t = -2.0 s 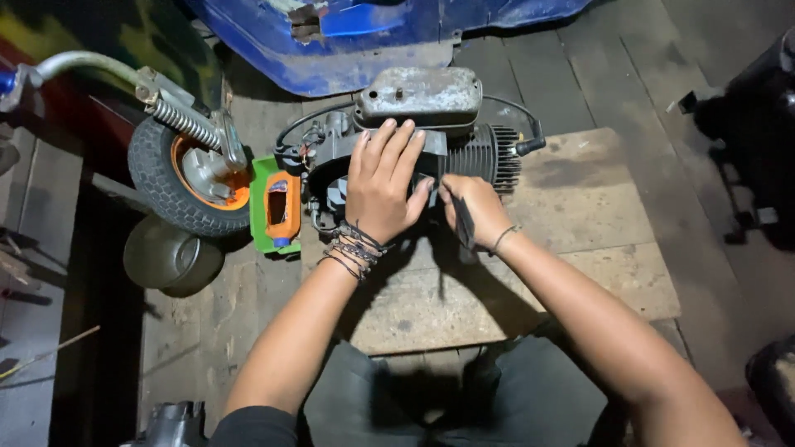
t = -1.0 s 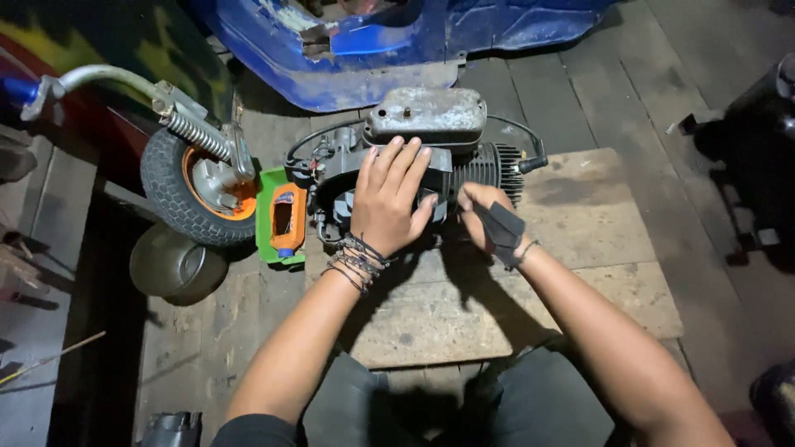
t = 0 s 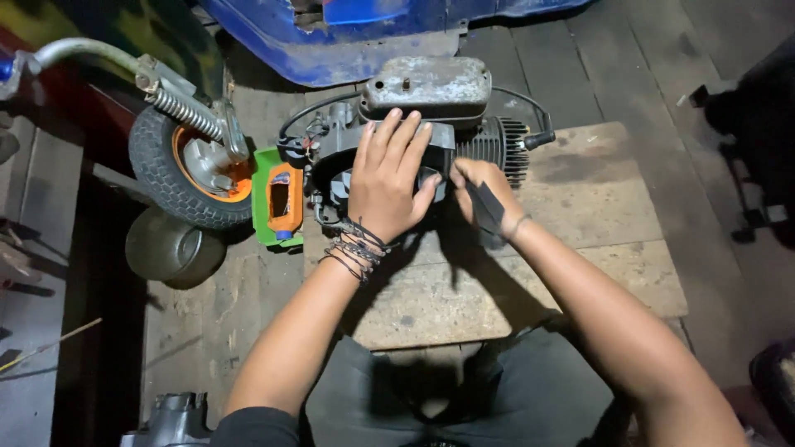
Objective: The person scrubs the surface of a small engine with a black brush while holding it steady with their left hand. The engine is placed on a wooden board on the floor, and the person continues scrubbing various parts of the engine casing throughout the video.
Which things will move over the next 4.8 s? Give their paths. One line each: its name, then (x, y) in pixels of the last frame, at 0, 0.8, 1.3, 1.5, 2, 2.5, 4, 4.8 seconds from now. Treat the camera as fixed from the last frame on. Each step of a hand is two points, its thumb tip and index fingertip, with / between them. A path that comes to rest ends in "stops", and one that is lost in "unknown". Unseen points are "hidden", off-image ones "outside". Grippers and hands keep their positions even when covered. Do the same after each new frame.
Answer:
black flat scrubbing brush: (487, 209) (482, 230) (473, 250) (472, 247) (478, 213) (478, 201) (480, 208) (483, 218)
right hand: (462, 186)/(460, 186) (458, 203)/(456, 206) (463, 221)/(464, 222) (461, 217)/(461, 215) (464, 182)/(462, 184) (456, 186)/(460, 191) (463, 189)/(460, 191) (460, 197)/(460, 201)

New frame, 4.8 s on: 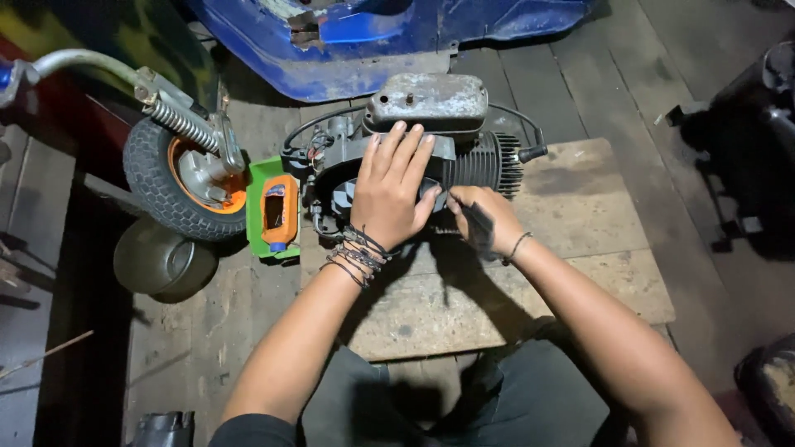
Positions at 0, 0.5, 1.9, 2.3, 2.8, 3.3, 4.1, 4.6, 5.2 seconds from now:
black flat scrubbing brush: (478, 227) (476, 227) (467, 238) (463, 222) (466, 208) (466, 224) (470, 226) (470, 234) (469, 238)
right hand: (456, 207)/(455, 211) (458, 206)/(456, 213) (454, 210)/(453, 209) (454, 198)/(452, 196) (454, 175)/(451, 180) (457, 209)/(455, 205) (460, 210)/(456, 210) (456, 215)/(455, 218) (456, 214)/(456, 217)

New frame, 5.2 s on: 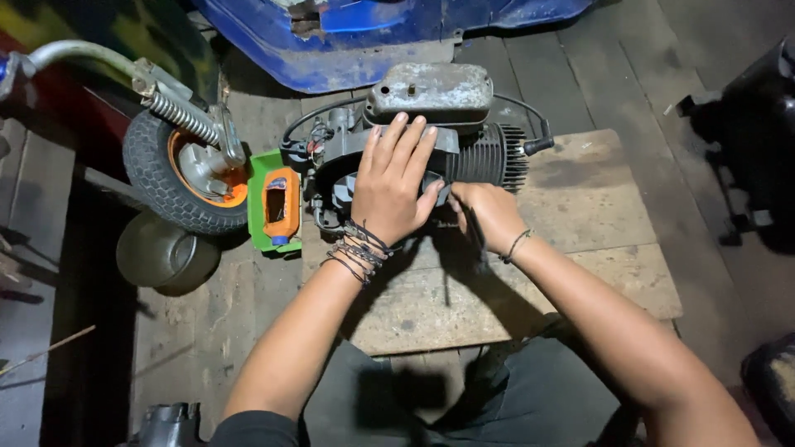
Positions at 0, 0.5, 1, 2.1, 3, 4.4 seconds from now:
black flat scrubbing brush: (473, 231) (504, 236) (505, 231) (477, 224) (477, 216) (471, 233)
right hand: (461, 207)/(461, 210) (470, 208)/(469, 217) (478, 200)/(482, 202) (466, 201)/(465, 203) (463, 192)/(462, 194) (467, 203)/(467, 199)

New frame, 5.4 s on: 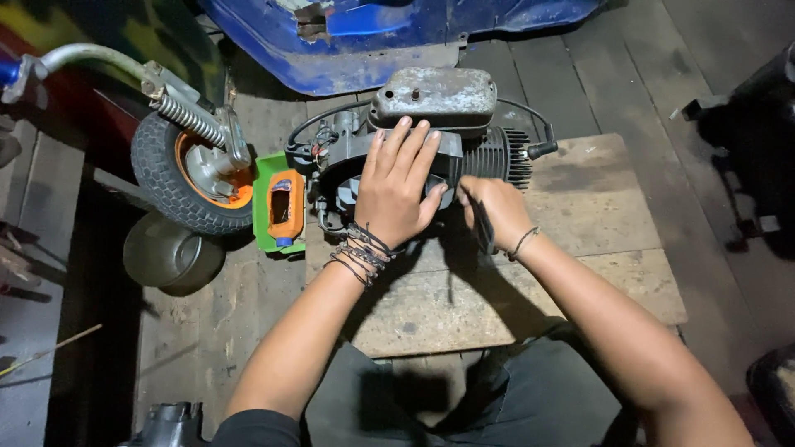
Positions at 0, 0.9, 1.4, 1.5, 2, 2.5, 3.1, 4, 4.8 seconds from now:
black flat scrubbing brush: (482, 225) (473, 245) (461, 248) (456, 249) (474, 241) (490, 210) (494, 201) (497, 180) (481, 188)
right hand: (471, 206)/(468, 205) (468, 226)/(468, 220) (461, 210)/(462, 208) (461, 219)/(460, 215) (465, 208)/(465, 210) (466, 191)/(463, 194) (469, 179)/(463, 182) (470, 164)/(468, 160) (473, 175)/(468, 174)

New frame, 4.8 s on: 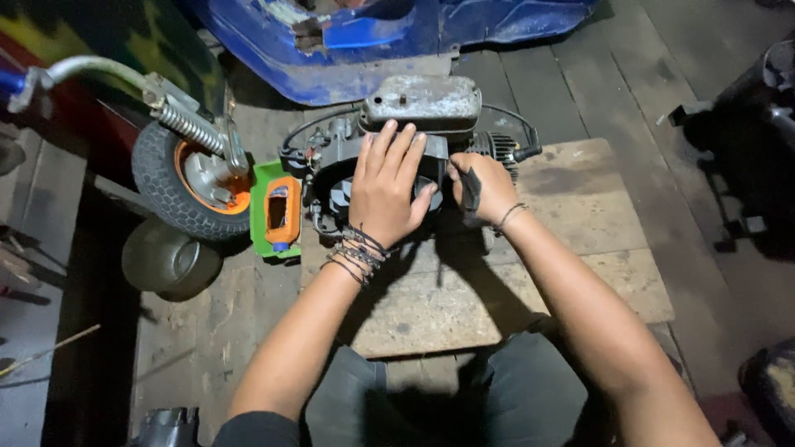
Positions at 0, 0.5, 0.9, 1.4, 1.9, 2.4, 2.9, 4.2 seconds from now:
black flat scrubbing brush: (470, 191) (461, 231) (446, 244) (456, 220) (498, 185) (472, 219) (475, 267) (457, 232)
right hand: (462, 178)/(457, 178) (453, 206)/(457, 206) (458, 207)/(452, 208) (454, 201)/(453, 200) (456, 166)/(455, 184) (446, 186)/(454, 201) (446, 225)/(460, 235) (444, 213)/(461, 225)

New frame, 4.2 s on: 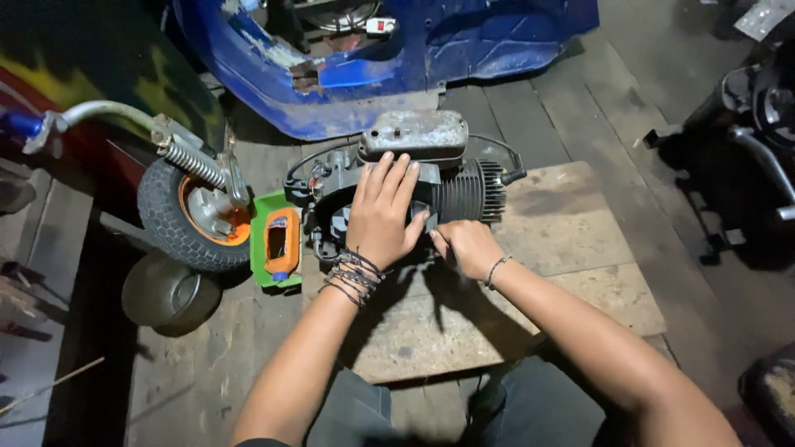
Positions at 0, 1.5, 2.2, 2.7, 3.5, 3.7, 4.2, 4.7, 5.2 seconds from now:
black flat scrubbing brush: (450, 257) (462, 239) (484, 263) (515, 246) (457, 252) (467, 246) (469, 245) (465, 246) (466, 236)
right hand: (437, 239)/(453, 249) (440, 214)/(452, 226) (452, 233)/(462, 245) (465, 211)/(466, 233) (437, 215)/(450, 229) (441, 215)/(456, 229) (441, 215)/(454, 229) (439, 216)/(451, 228) (442, 211)/(448, 224)

